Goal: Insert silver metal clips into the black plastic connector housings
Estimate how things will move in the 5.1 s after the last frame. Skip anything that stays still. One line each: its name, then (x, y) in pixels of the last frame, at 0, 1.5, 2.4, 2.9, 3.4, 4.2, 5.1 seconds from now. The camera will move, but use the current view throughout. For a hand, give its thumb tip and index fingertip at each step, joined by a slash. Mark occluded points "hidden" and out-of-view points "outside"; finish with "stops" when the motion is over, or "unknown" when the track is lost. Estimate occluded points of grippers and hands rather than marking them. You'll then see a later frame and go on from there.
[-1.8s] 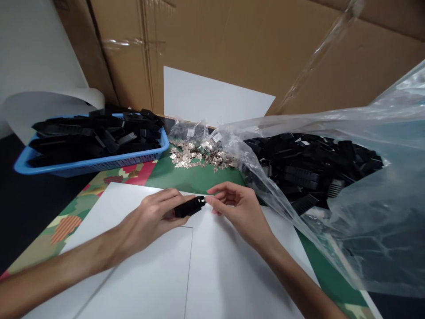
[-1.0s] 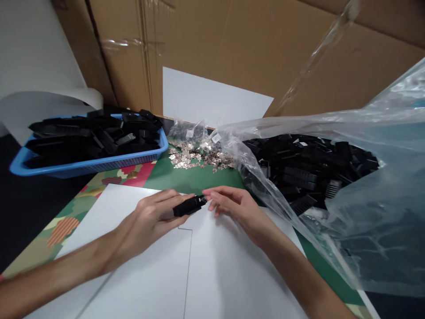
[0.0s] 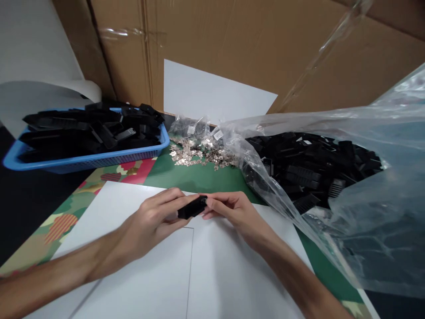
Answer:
black plastic connector housing: (193, 207) (195, 209) (189, 196) (186, 195) (189, 202) hidden hidden
left hand: (185, 213)/(202, 196) (190, 215)/(206, 202) (196, 203)/(194, 203) (192, 196)/(187, 210) (195, 204)/(192, 213) unknown
right hand: (206, 200)/(198, 201) (209, 203)/(205, 204) (213, 202)/(207, 189) (210, 204)/(200, 187) (214, 217)/(203, 206) (256, 175)/(254, 159) (216, 192)/(216, 198)

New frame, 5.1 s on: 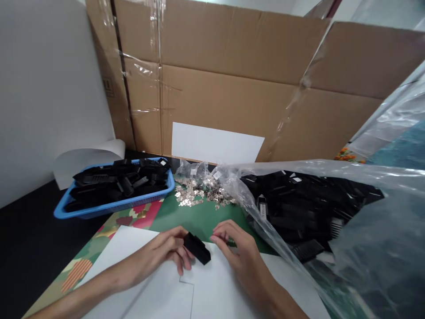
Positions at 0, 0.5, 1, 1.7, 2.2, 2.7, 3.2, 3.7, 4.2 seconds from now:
black plastic connector housing: (197, 248) (189, 255) (176, 230) (173, 222) stops
black plastic connector housing: hidden hidden hidden (184, 263) (184, 264) (186, 260) (188, 268) (187, 273) (185, 267)
small silver metal clip: hidden (209, 248) (209, 248) (209, 248) (205, 243) (207, 248) (212, 248) (204, 257) hidden
left hand: (187, 234)/(191, 246) (189, 263)/(188, 253) (174, 237)/(175, 227) (198, 251)/(203, 254) (197, 269)/(200, 251) (193, 267)/(197, 253) (191, 274)/(196, 257) (192, 278)/(199, 263) (199, 273)/(195, 258)
right hand: (215, 234)/(215, 241) (230, 240)/(227, 242) (295, 208)/(296, 217) (215, 247)/(211, 251) (210, 245)/(205, 250) (210, 252)/(208, 252) (208, 254)/(211, 264) (206, 255)/(213, 275) (207, 250)/(206, 251)

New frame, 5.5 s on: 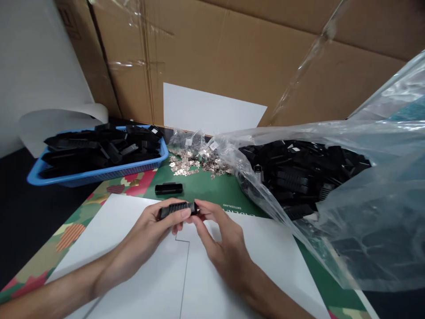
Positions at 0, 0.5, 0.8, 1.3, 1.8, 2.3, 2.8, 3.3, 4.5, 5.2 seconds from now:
black plastic connector housing: (169, 189) (169, 189) (171, 190) (183, 198) (178, 198) (177, 198) (183, 200) (183, 199) (190, 229) (190, 231)
black plastic connector housing: (178, 211) (180, 221) (209, 202) (213, 206) (216, 209) (219, 212) hidden hidden hidden hidden
small white label: hidden hidden hidden hidden hidden hidden hidden (184, 255) (192, 229) (192, 230)
left hand: (191, 208)/(189, 220) (195, 220)/(196, 223) (181, 214)/(178, 191) (176, 196)/(174, 201) (173, 189)/(172, 205) (172, 191)/(179, 185) (180, 199)/(184, 202) (178, 197)/(186, 193) (188, 234)/(193, 229) (185, 235)/(191, 231)
right hand: (198, 221)/(196, 204) (199, 228)/(198, 213) (229, 211)/(228, 196) (218, 187)/(210, 179) (214, 177)/(211, 180) (206, 207)/(203, 205) (187, 268)/(187, 253) (190, 258)/(184, 256) (192, 235)/(184, 220) (191, 239)/(186, 220)

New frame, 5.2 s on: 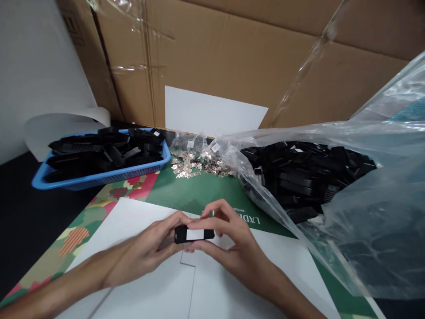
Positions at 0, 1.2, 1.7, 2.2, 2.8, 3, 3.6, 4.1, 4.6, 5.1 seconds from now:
black plastic connector housing: (194, 234) (188, 222) (181, 214) (182, 224) (187, 235) (188, 229) (190, 234) (179, 225) (180, 215) (178, 211)
small white label: (195, 234) (188, 223) hidden hidden hidden hidden hidden hidden hidden hidden
left hand: (189, 239)/(195, 234) (184, 227)/(193, 214) (183, 200)/(181, 225) (190, 207)/(178, 245) (188, 213)/(195, 241) (188, 236)/(194, 218) (184, 244)/(207, 238) (187, 217)/(194, 225) (178, 217)/(183, 190) (180, 204)/(184, 208)
right hand: (195, 243)/(189, 223) (214, 210)/(208, 210) (212, 221)/(204, 215) (215, 225)/(199, 218) (200, 246)/(192, 223) (199, 244)/(194, 223) (194, 252)/(191, 227) (204, 235)/(191, 215) (203, 198)/(197, 182) (190, 180)/(185, 170)

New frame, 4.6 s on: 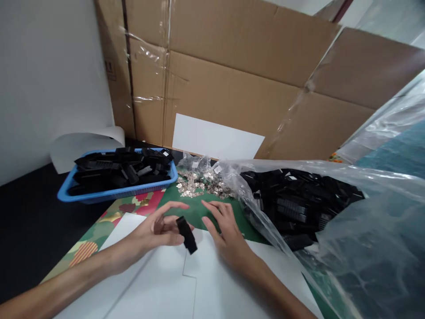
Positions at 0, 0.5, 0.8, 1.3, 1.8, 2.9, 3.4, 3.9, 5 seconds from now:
black plastic connector housing: (187, 235) (185, 231) (181, 225) (180, 226) (181, 226) (183, 251) (183, 246) (185, 251) (186, 255)
left hand: (186, 237)/(189, 210) (187, 224)/(190, 228) (184, 218)/(185, 221) (182, 217)/(186, 217) (183, 218)/(189, 217) (179, 252)/(194, 241) (181, 251)/(193, 239) (182, 256)/(196, 242) (179, 259)/(198, 245)
right hand: (207, 219)/(201, 202) (194, 199)/(190, 190) (193, 199)/(190, 195) (198, 197)/(194, 199) (198, 204)/(193, 198) (199, 240)/(198, 235) (201, 241)/(197, 241) (197, 242)/(198, 250) (199, 245)/(198, 251)

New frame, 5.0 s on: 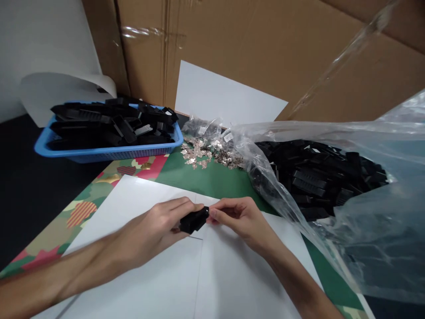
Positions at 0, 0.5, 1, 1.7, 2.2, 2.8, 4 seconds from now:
black plastic connector housing: (194, 220) (195, 222) (194, 225) (190, 198) (203, 197) (159, 112) hidden
left hand: (185, 223)/(207, 212) (190, 225)/(207, 215) (191, 226)/(207, 214) (200, 194)/(189, 211) (199, 203)/(197, 208) (174, 124)/(171, 113) (208, 215)/(208, 205)
right hand: (208, 211)/(205, 217) (208, 214)/(207, 219) (207, 213)/(210, 219) (212, 209)/(208, 194) (233, 214)/(230, 209) (197, 248)/(201, 229) (231, 205)/(231, 203)

